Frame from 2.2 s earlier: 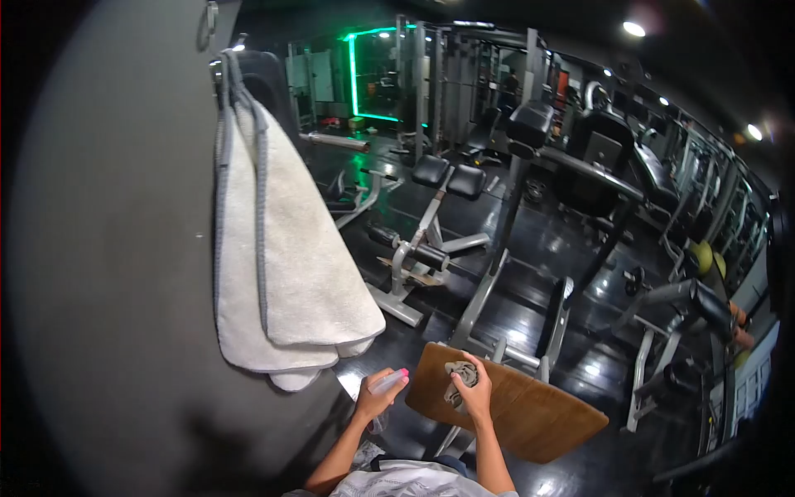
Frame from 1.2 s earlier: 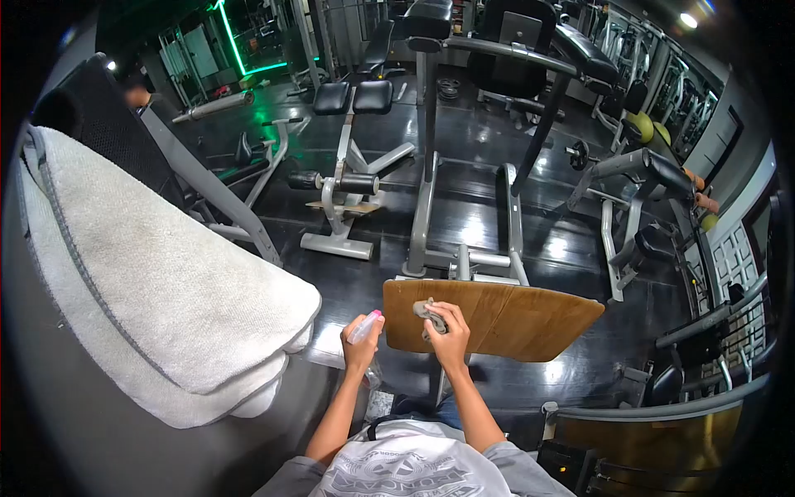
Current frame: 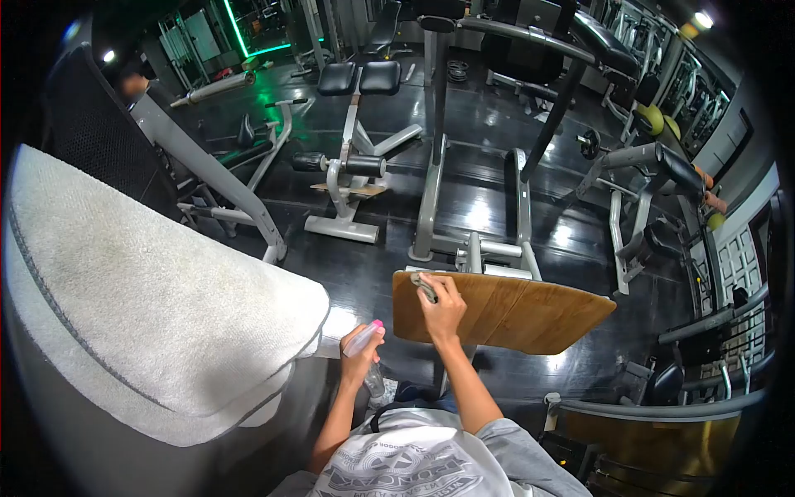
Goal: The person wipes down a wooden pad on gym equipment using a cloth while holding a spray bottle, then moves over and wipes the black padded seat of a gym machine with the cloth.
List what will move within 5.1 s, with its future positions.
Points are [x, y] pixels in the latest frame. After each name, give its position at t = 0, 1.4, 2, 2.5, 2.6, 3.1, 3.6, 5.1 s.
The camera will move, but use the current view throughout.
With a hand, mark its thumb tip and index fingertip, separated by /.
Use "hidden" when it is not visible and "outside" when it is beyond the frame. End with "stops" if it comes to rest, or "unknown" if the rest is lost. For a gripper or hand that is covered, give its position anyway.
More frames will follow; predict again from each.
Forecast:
clear spray bottle with pink nozzle: [370, 360] [382, 354] [385, 347] [388, 339] [392, 331] [406, 305] [404, 304] [443, 306]
small gray-beige cleaning cloth: [422, 287] [448, 291] [472, 296] [460, 296] [485, 295] [440, 294] [450, 292] [491, 299]
left hand: [381, 326]/[381, 332] [398, 320]/[397, 329] [399, 316]/[399, 320] [402, 312]/[403, 313] [405, 303]/[407, 300] [416, 272]/[421, 268] [416, 276]/[421, 269] [472, 290]/[478, 277]
right hand: [421, 287]/[423, 273] [444, 290]/[447, 277] [467, 294]/[473, 283] [455, 295]/[461, 285] [479, 292]/[486, 283] [437, 296]/[445, 286] [446, 291]/[453, 283] [487, 298]/[496, 291]

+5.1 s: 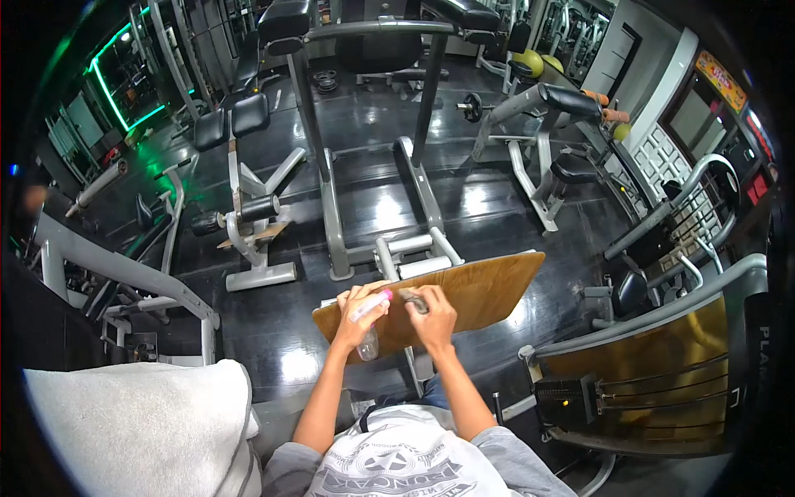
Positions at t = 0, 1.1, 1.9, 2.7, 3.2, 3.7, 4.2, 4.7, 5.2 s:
clear spray bottle with pink nozzle: [368, 328] [399, 318] [402, 316] [417, 306] [448, 287] [444, 290] [443, 293] [450, 291] [491, 277]
small gray-beige cleaning cloth: [414, 301] [455, 281] [435, 291] [454, 285] [472, 279] [496, 274] [508, 276] [500, 282] [498, 281]
left hand: [388, 302]/[391, 287] [421, 290]/[416, 287] [424, 289]/[426, 274] [437, 273]/[433, 282] [462, 256]/[460, 267] [463, 264]/[457, 269] [462, 269]/[457, 266] [470, 269]/[462, 270] [509, 253]/[500, 263]
right hand: [409, 301]/[415, 291] [446, 281]/[454, 271] [427, 289]/[433, 277] [451, 285]/[458, 276] [466, 275]/[473, 270] [492, 265]/[496, 265] [506, 266]/[512, 265] [498, 273]/[501, 269] [496, 279]/[500, 274]

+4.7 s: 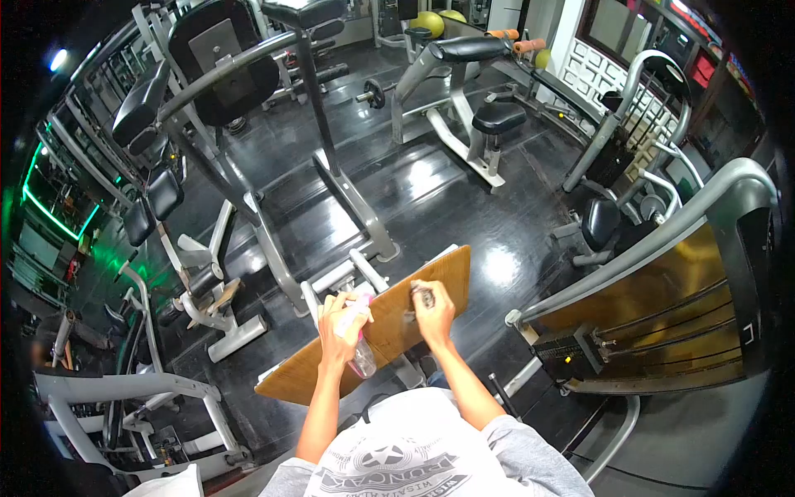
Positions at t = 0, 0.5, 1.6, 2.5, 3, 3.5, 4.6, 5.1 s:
clear spray bottle with pink nozzle: [358, 339] [397, 310] [397, 313] [401, 309] [401, 308] [402, 308] [400, 316] [390, 352]
small gray-beige cleaning cloth: [422, 298] [422, 295] [436, 285] [471, 266] [465, 280] [468, 270] [440, 295] [441, 295]
left hand: [369, 310]/[367, 309] [408, 277]/[407, 286] [410, 284]/[402, 287] [413, 280]/[400, 286] [411, 283]/[401, 287] [410, 283]/[393, 283] [413, 293]/[405, 295] [397, 334]/[396, 333]
right hand: [418, 289]/[420, 284] [419, 294]/[422, 288] [428, 283]/[433, 275] [464, 260]/[467, 255] [461, 272]/[466, 268] [461, 260]/[467, 258] [442, 281]/[446, 281] [445, 278]/[447, 277]

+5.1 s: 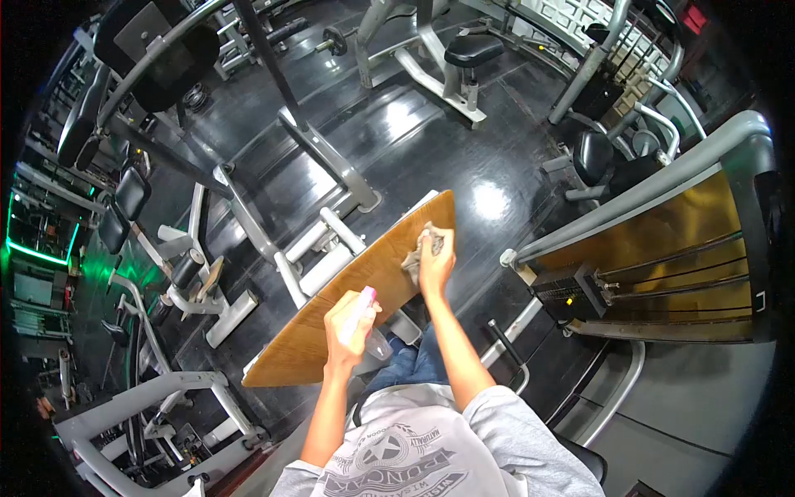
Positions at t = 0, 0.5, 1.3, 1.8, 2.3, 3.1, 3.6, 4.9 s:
clear spray bottle with pink nozzle: [370, 329] [372, 336] [359, 352] [347, 367] [329, 382] [319, 398] [312, 402] [303, 413]
small gray-beige cleaning cloth: [425, 250] [427, 253] [383, 298] [365, 309] [373, 293] [340, 327] [325, 341] [323, 350]
left hand: [374, 309]/[375, 304] [370, 305]/[378, 306] [348, 325]/[359, 314] [336, 342]/[346, 333] [315, 357]/[324, 345] [307, 372]/[314, 358] [297, 379]/[305, 366] [287, 393]/[293, 383]
right hand: [426, 231]/[429, 229] [430, 234]/[434, 234] [377, 287]/[380, 281] [356, 300]/[359, 294] [362, 283]/[370, 281] [336, 327]/[337, 319] [318, 343]/[322, 334] [320, 353]/[317, 344]

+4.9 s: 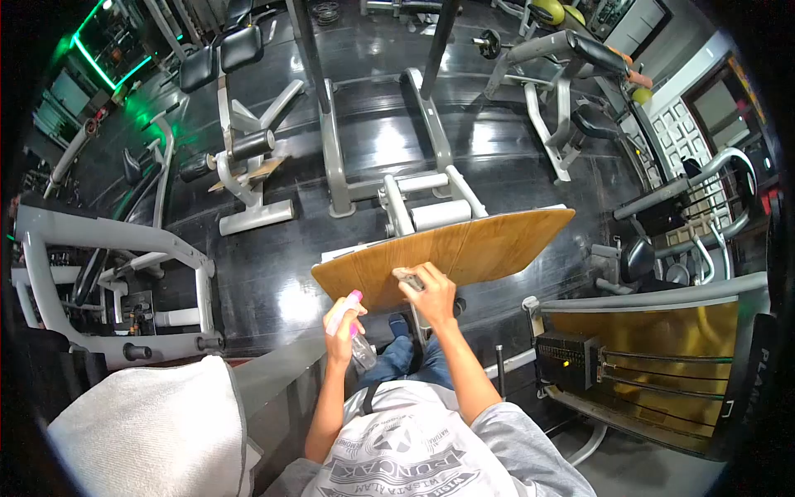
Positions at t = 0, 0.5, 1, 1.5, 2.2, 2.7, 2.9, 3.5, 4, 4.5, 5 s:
clear spray bottle with pink nozzle: [355, 333] [352, 338] [339, 343] [326, 337] [318, 339] [310, 337] [312, 340] [338, 349] [370, 353] [392, 368] [412, 399]
small gray-beige cleaning cloth: [410, 280] [376, 286] [388, 274] [362, 280] [340, 294] [332, 297] [354, 304] [370, 300] [394, 296] [386, 298] [399, 263]
left hand: [352, 303]/[361, 297] [345, 310]/[355, 303] [334, 314]/[344, 308] [315, 307]/[328, 307] [305, 309]/[318, 310] [297, 307]/[308, 303] [301, 308]/[313, 306] [329, 320]/[339, 321] [351, 327]/[364, 326] [367, 347]/[372, 337] [385, 390]/[396, 382]
right hand: [404, 281]/[409, 271] [372, 290]/[376, 280] [380, 277]/[386, 267] [356, 283]/[359, 272] [337, 297]/[336, 286] [330, 298]/[329, 289] [353, 307]/[352, 299] [366, 301]/[368, 291] [384, 297]/[383, 288] [408, 302]/[377, 302] [389, 293]/[382, 288]

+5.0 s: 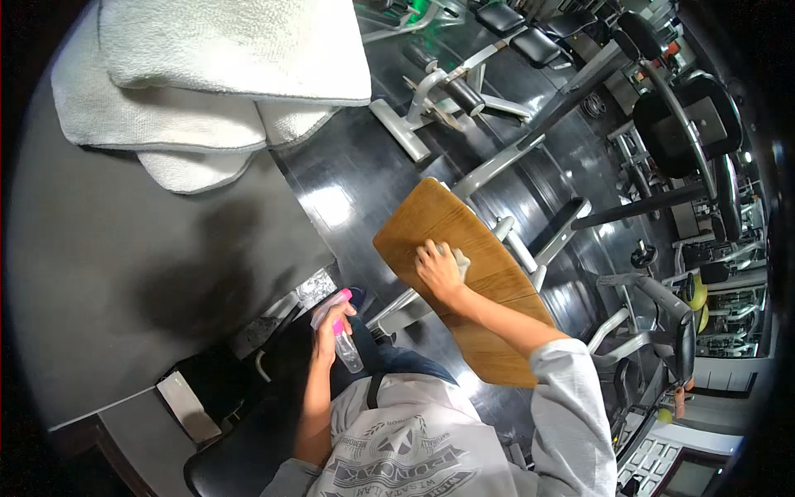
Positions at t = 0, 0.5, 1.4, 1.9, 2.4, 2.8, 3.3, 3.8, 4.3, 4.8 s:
clear spray bottle with pink nozzle: [340, 332] [345, 330] [363, 344] [369, 345] [382, 345] [398, 348] [435, 334] [438, 305] [448, 300] [465, 307]
small gray-beige cleaning cloth: [456, 261] [449, 252] [487, 304] [473, 289] [492, 305] [500, 341] [480, 364] [463, 312] [494, 339] [503, 355]
left hand: [339, 300]/[349, 308] [349, 300]/[359, 300] [373, 316]/[381, 319] [380, 318]/[388, 320] [399, 320]/[403, 326] [419, 327]/[420, 334] [462, 318]/[455, 325] [468, 295]/[461, 303] [472, 299]/[469, 304] [485, 307]/[480, 313]
right hand: [425, 265]/[424, 257] [416, 253]/[416, 246] [461, 308]/[459, 300] [441, 285]/[442, 279] [481, 308]/[477, 292] [478, 336]/[478, 328] [496, 365]/[496, 365] [472, 315]/[477, 327] [504, 344]/[508, 354] [514, 355]/[518, 364]

